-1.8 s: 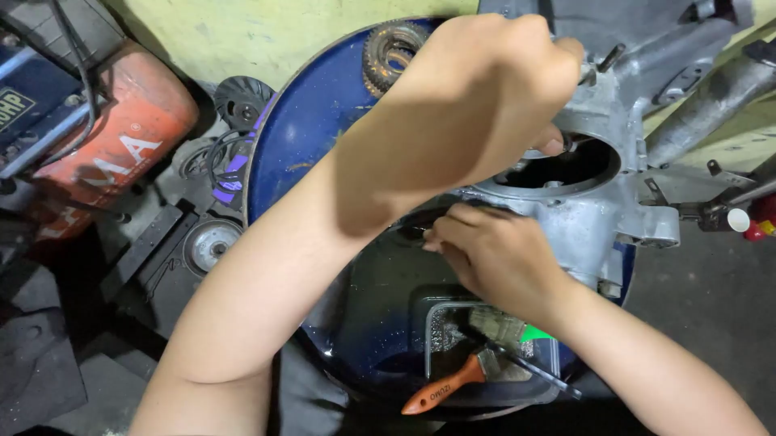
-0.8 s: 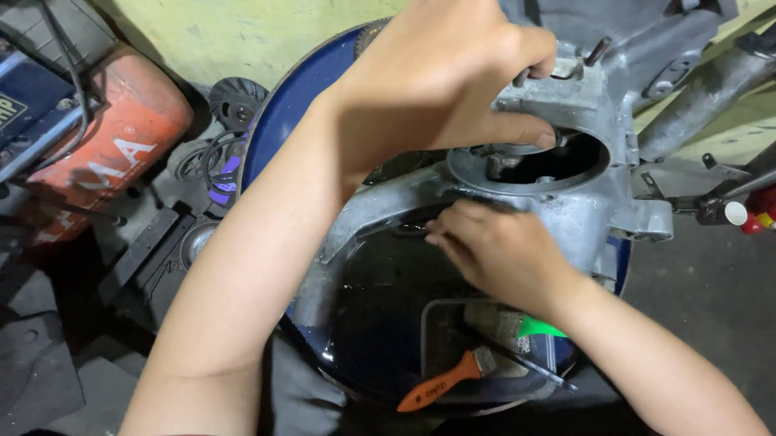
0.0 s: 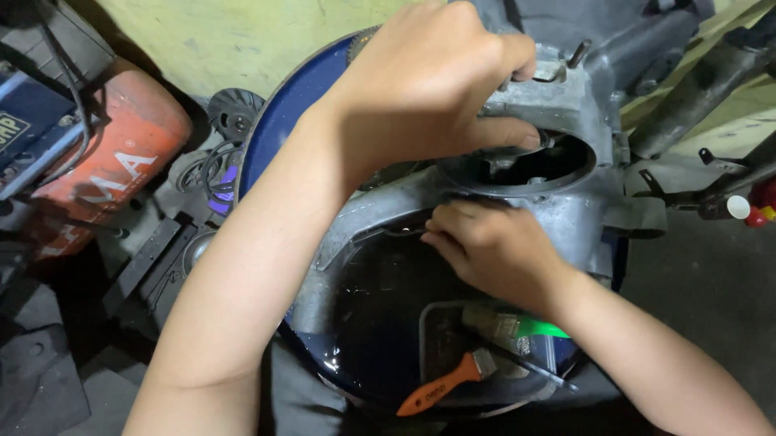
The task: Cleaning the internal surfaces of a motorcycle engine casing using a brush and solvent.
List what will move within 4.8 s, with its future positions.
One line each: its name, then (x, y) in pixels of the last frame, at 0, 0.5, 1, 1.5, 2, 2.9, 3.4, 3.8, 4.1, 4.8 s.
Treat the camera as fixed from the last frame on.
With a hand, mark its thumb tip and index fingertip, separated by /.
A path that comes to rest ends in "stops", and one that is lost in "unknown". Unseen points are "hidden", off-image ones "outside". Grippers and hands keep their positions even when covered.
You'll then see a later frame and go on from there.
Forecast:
grey metal engine casing: (567, 143) (568, 144) (574, 139) (580, 132) (585, 133) (580, 130) (578, 132) (579, 130) (578, 128) (584, 125)
left hand: (526, 144)/(503, 80) (525, 144)/(500, 85) (532, 142)/(516, 70) (539, 141)/(518, 71) (539, 148)/(523, 85) (535, 144)/(515, 70) (534, 145)/(514, 77) (536, 145)/(508, 80) (530, 142)/(508, 81) (532, 140)/(514, 82)
right hand: (428, 234)/(440, 231) (421, 246)/(438, 245) (425, 236)/(442, 238) (421, 235)/(434, 240) (420, 240)/(438, 249) (426, 229)/(446, 230) (420, 237)/(430, 237) (428, 234)/(434, 231) (424, 237)/(430, 237) (432, 225)/(444, 225)

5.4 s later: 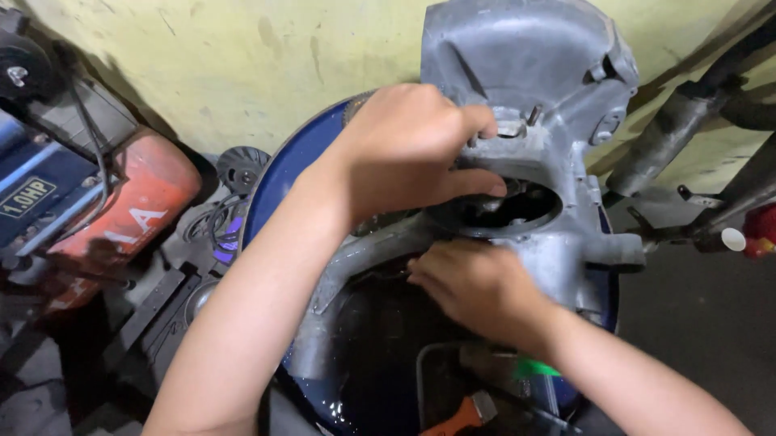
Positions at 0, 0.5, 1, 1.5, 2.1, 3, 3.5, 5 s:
dark green scouring pad: (458, 240) (463, 237) (446, 250) (460, 239) (454, 246) (446, 252) (458, 241) (442, 249)
right hand: (411, 275)/(423, 279) (421, 271)/(429, 270) (405, 280)/(423, 290) (423, 273)/(428, 267) (420, 279)/(423, 274) (409, 291)/(421, 291) (424, 275)/(437, 273) (415, 281)/(433, 281)

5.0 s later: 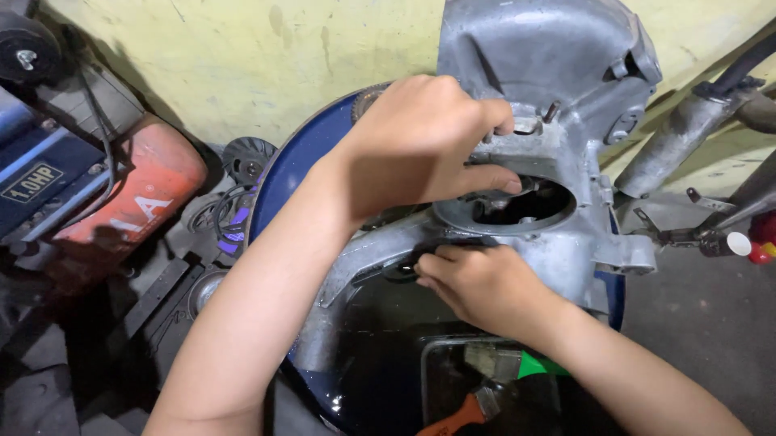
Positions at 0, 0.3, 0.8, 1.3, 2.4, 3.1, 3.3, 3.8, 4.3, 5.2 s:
left hand: (515, 189)/(485, 136) (516, 189)/(489, 137) (516, 189)/(492, 132) (516, 190)/(489, 136) (516, 184)/(485, 136) (519, 184)/(500, 129) stops
right hand: (423, 276)/(441, 277) (422, 278)/(440, 279) (434, 269)/(446, 269) (416, 281)/(435, 286) (416, 276)/(432, 278) (433, 274)/(453, 279) (421, 287)/(435, 290) (426, 281)/(430, 277) (427, 287)/(438, 286) (416, 276)/(413, 281)

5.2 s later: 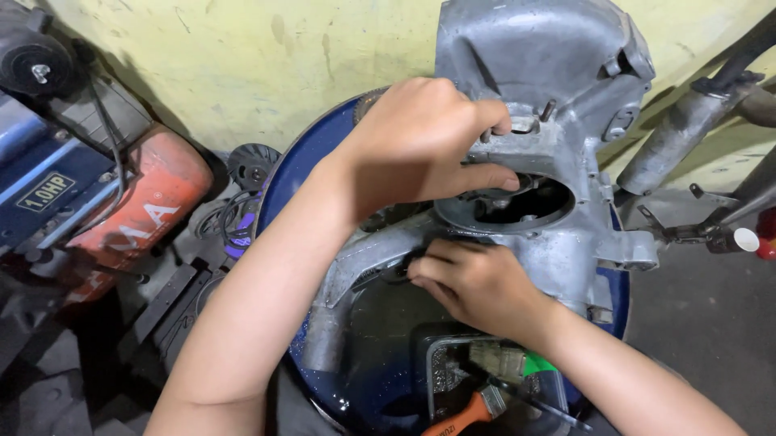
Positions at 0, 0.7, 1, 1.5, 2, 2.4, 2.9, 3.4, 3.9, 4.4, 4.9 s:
dark green scouring pad: (449, 241) (456, 247) (456, 246) (458, 234) (449, 249) (459, 243) (446, 253) (465, 242) (450, 249) (450, 249) (456, 243)
right hand: (418, 273)/(415, 278) (423, 277)/(428, 283) (427, 278)/(427, 286) (437, 264)/(433, 267) (432, 279)/(426, 279) (430, 272)/(437, 273) (416, 289)/(413, 288) (437, 272)/(433, 265) (422, 278)/(418, 277) (425, 281)/(421, 278) (430, 278)/(418, 269)

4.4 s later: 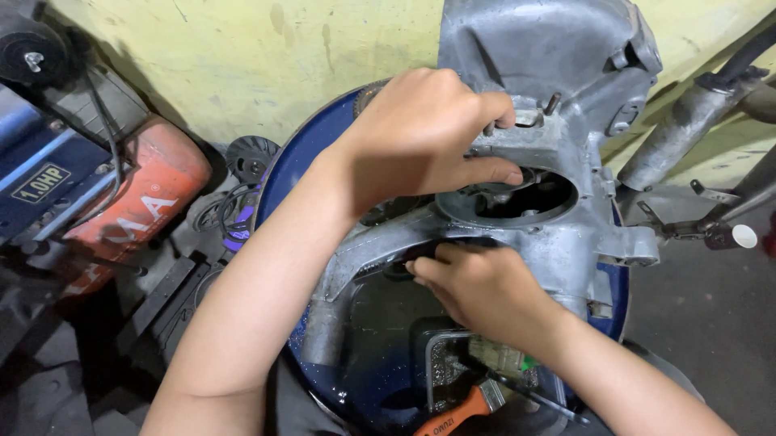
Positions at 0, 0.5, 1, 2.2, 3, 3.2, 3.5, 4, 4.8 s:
dark green scouring pad: (451, 245) (458, 239) (465, 213) (455, 231) (466, 211) (460, 226) (452, 230) (461, 213) (450, 240)
right hand: (426, 277)/(423, 273) (431, 274)/(419, 265) (430, 266)/(440, 263) (426, 266)/(418, 260) (456, 257)/(437, 247) (441, 264)/(423, 254) (427, 268)/(417, 265) (450, 255)/(431, 247) (427, 278)/(410, 265)

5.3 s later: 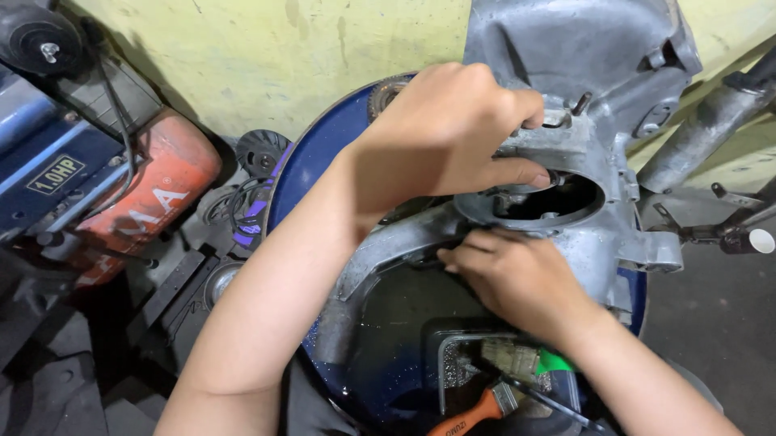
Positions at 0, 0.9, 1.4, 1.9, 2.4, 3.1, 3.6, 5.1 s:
dark green scouring pad: (480, 229) (482, 239) (476, 246) (482, 242) (489, 236) (488, 260) (483, 267) (471, 272)
right hand: (457, 266)/(442, 257) (454, 273)/(457, 266) (453, 278)/(458, 277) (461, 273)/(453, 268) (457, 268)/(464, 257) (458, 268)/(468, 257) (447, 270)/(468, 274) (446, 275)/(454, 272)

